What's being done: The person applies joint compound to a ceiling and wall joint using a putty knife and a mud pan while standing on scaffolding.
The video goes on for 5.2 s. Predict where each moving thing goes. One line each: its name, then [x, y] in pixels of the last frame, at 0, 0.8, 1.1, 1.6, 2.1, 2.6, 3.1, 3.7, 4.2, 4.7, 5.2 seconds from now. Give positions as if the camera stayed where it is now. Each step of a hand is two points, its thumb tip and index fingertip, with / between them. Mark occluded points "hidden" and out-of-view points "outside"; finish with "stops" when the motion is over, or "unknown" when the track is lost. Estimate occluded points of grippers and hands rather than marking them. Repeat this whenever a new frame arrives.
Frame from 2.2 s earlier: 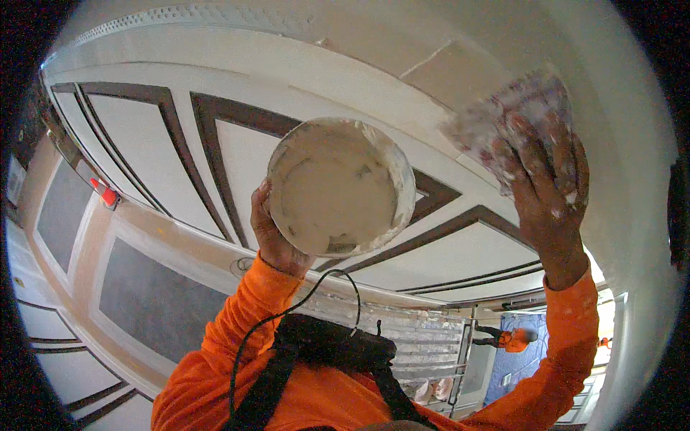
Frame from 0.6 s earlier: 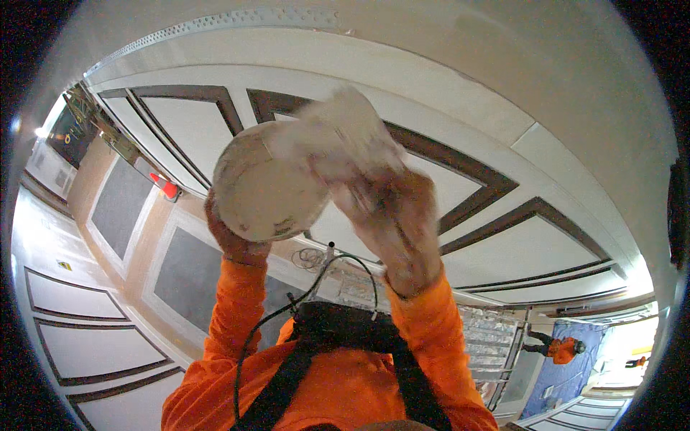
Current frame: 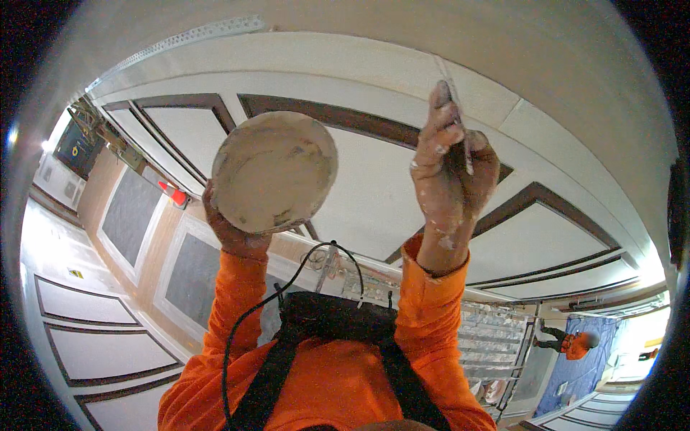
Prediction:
round bowl of joint compound: [274, 172] [302, 169] [300, 169] [308, 165] [360, 177] [434, 199] [436, 188] [485, 240] [480, 253] [470, 265] [490, 289]
flat plaster-covered putty scraper: [453, 108] [548, 141] [624, 241] [524, 87] [570, 277] [614, 210] [645, 232] [535, 286] [472, 293] [490, 304] [491, 324]
left hand: [208, 187]/[232, 158] [275, 194]/[247, 165] [250, 180]/[244, 156] [279, 178]/[269, 148] [343, 205]/[314, 154] [417, 229]/[392, 175] [407, 188]/[396, 155] [446, 219]/[465, 208] [460, 251]/[471, 222] [446, 263]/[457, 234] [474, 276]/[486, 255]
right hand: [477, 141]/[453, 97] [526, 167]/[559, 142] [598, 232]/[616, 224] [495, 153]/[530, 105] [568, 290]/[574, 275] [605, 225]/[624, 215] [631, 233]/[638, 226] [551, 307]/[551, 285] [486, 310]/[488, 296] [508, 296]/[501, 294] [497, 306]/[503, 307]

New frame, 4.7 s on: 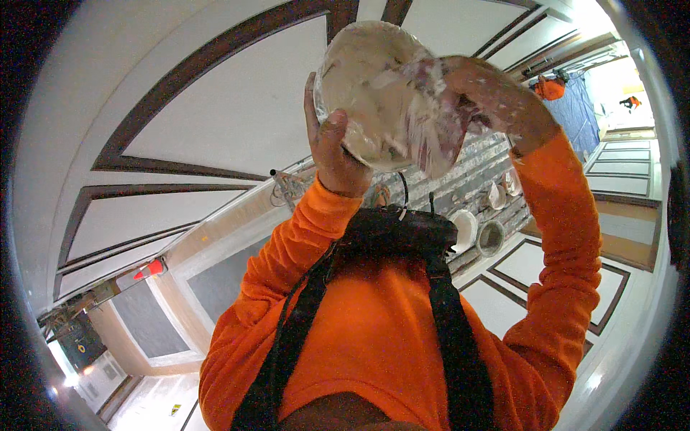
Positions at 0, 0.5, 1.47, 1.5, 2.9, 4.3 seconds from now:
round bowl of joint compound: [372, 95] [418, 102] [529, 4] [533, 2] [535, 24] [526, 30]
flat plaster-covered putty scraper: [429, 119] [453, 135] [601, 27] [603, 23] [562, 38] [540, 75]
left hand: [339, 115]/[332, 76] [384, 103]/[383, 72] outside outside [517, 5]/[512, 0] [527, 44]/[504, 20]
right hand: [443, 97]/[434, 99] [443, 114]/[452, 110] [596, 31]/[603, 25] [595, 26]/[603, 20] [578, 50]/[570, 39] [544, 66]/[544, 66]

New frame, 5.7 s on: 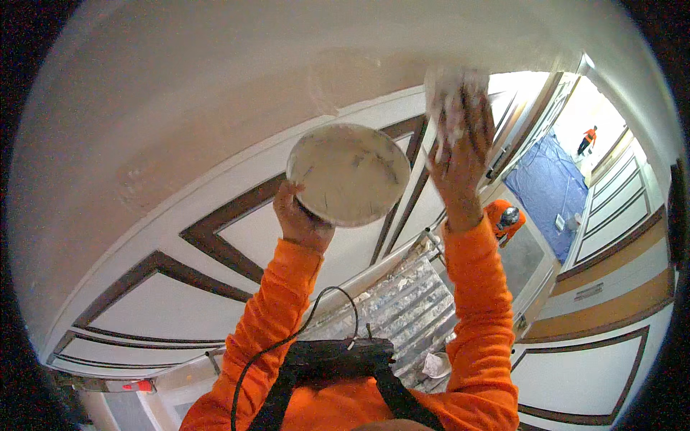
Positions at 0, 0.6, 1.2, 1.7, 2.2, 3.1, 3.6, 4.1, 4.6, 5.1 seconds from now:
round bowl of joint compound: [348, 175] [394, 148] [347, 224] [285, 275] [273, 298] [230, 313] [243, 226] [248, 227] [209, 240] [152, 261]
flat plaster-covered putty scraper: [455, 99] [463, 108] [381, 205] [290, 240] [285, 302] [234, 313] [261, 154] [394, 143] [222, 165] [103, 265]
left hand: [300, 184]/[314, 157] [352, 148]/[363, 131] [302, 232]/[312, 201] [247, 281]/[263, 249] [225, 288]/[257, 264] [199, 319]/[214, 293] [198, 245]/[217, 212] [196, 240]/[216, 206] [167, 249]/[187, 215] [131, 274]/[144, 244]
right hand: [431, 122]/[431, 101] [463, 126]/[460, 102] [402, 209]/[391, 193] [292, 263]/[296, 245] [273, 284]/[288, 286] [248, 299]/[245, 283] [263, 219]/[263, 171] [354, 174]/[389, 132] [221, 214]/[222, 148] [122, 291]/[96, 251]

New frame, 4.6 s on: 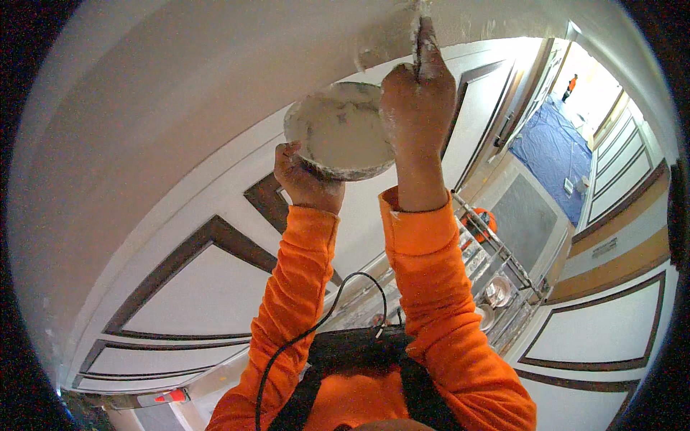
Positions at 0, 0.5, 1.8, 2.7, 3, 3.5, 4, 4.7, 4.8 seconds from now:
round bowl of joint compound: [341, 131] [271, 158] [414, 112] [311, 96] [324, 100] [330, 150] [290, 166] [301, 164] [302, 165]
flat plaster-covered putty scraper: [418, 38] [293, 87] [493, 43] [378, 14] [333, 126] [477, 63] [443, 68] [478, 25] [454, 17]
left hand: [293, 143]/[309, 117] [237, 178]/[256, 146] [378, 114]/[384, 101] [291, 110]/[308, 84] [263, 143]/[284, 111] [274, 166]/[296, 145] [243, 186]/[253, 171] [258, 182]/[265, 169] [251, 182]/[271, 165]
right hand: [406, 72]/[415, 31] [295, 131]/[298, 65] [484, 62]/[489, 42] [388, 57]/[382, 8] [345, 165]/[332, 130] [475, 88]/[477, 74] [429, 73]/[446, 57] [465, 41]/[463, 36] [449, 45]/[444, 25]

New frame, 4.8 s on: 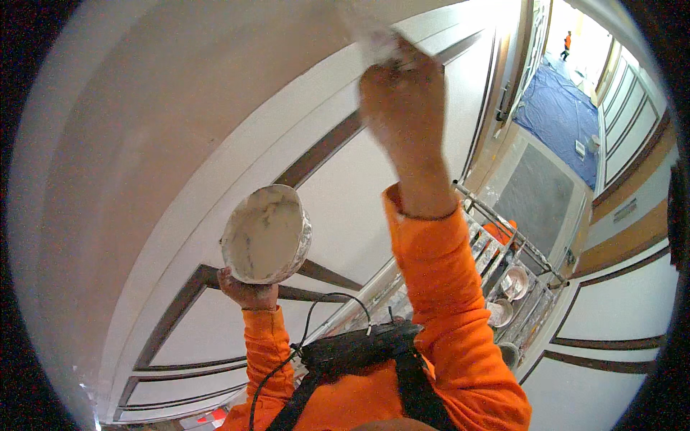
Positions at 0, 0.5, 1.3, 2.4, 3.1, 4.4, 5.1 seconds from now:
round bowl of joint compound: [266, 234] [291, 253] [258, 273] [257, 277] [257, 276] [270, 252] [306, 199]
flat plaster-covered putty scraper: [372, 34] [149, 260] [329, 56] [232, 138] [379, 34] [465, 41] [281, 119]
left hand: [221, 266]/[239, 239] [219, 298]/[224, 266] [225, 309]/[229, 276] [228, 312]/[232, 281] [223, 314]/[231, 286] [236, 289]/[242, 264] [255, 275]/[256, 247]
right hand: [374, 81]/[361, 51] [195, 286]/[156, 253] [323, 114]/[318, 50] [280, 173]/[240, 169] [368, 84]/[363, 39] [459, 58]/[466, 41] [306, 189]/[277, 112]

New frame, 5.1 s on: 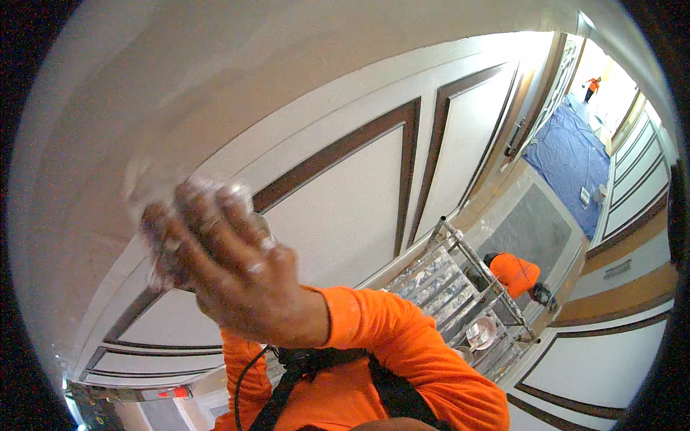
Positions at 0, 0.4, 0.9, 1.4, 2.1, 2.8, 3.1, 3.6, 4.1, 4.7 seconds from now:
round bowl of joint compound: [262, 228] [230, 269] [237, 260] [233, 264] [237, 262] [238, 262] [222, 273] [239, 278] stops
flat plaster-covered putty scraper: [178, 210] [406, 81] [386, 44] [263, 143] [454, 80] [327, 136] [181, 220] [352, 148] [311, 110] [167, 217]
left hand: [203, 292]/[211, 265] [197, 296]/[207, 273] [197, 286]/[210, 264] [198, 287]/[209, 268] [198, 286]/[214, 265] [204, 275]/[220, 254] [200, 283]/[215, 261] [204, 303]/[215, 278] [200, 294]/[214, 270] unknown
right hand: [201, 269]/[166, 212] [402, 98]/[397, 76] [381, 91]/[394, 28] [299, 182]/[287, 130] [440, 115]/[449, 74] [339, 185]/[325, 124] [224, 271]/[196, 222] [373, 130]/[376, 103] [316, 156]/[302, 92] [205, 263]/[170, 221]

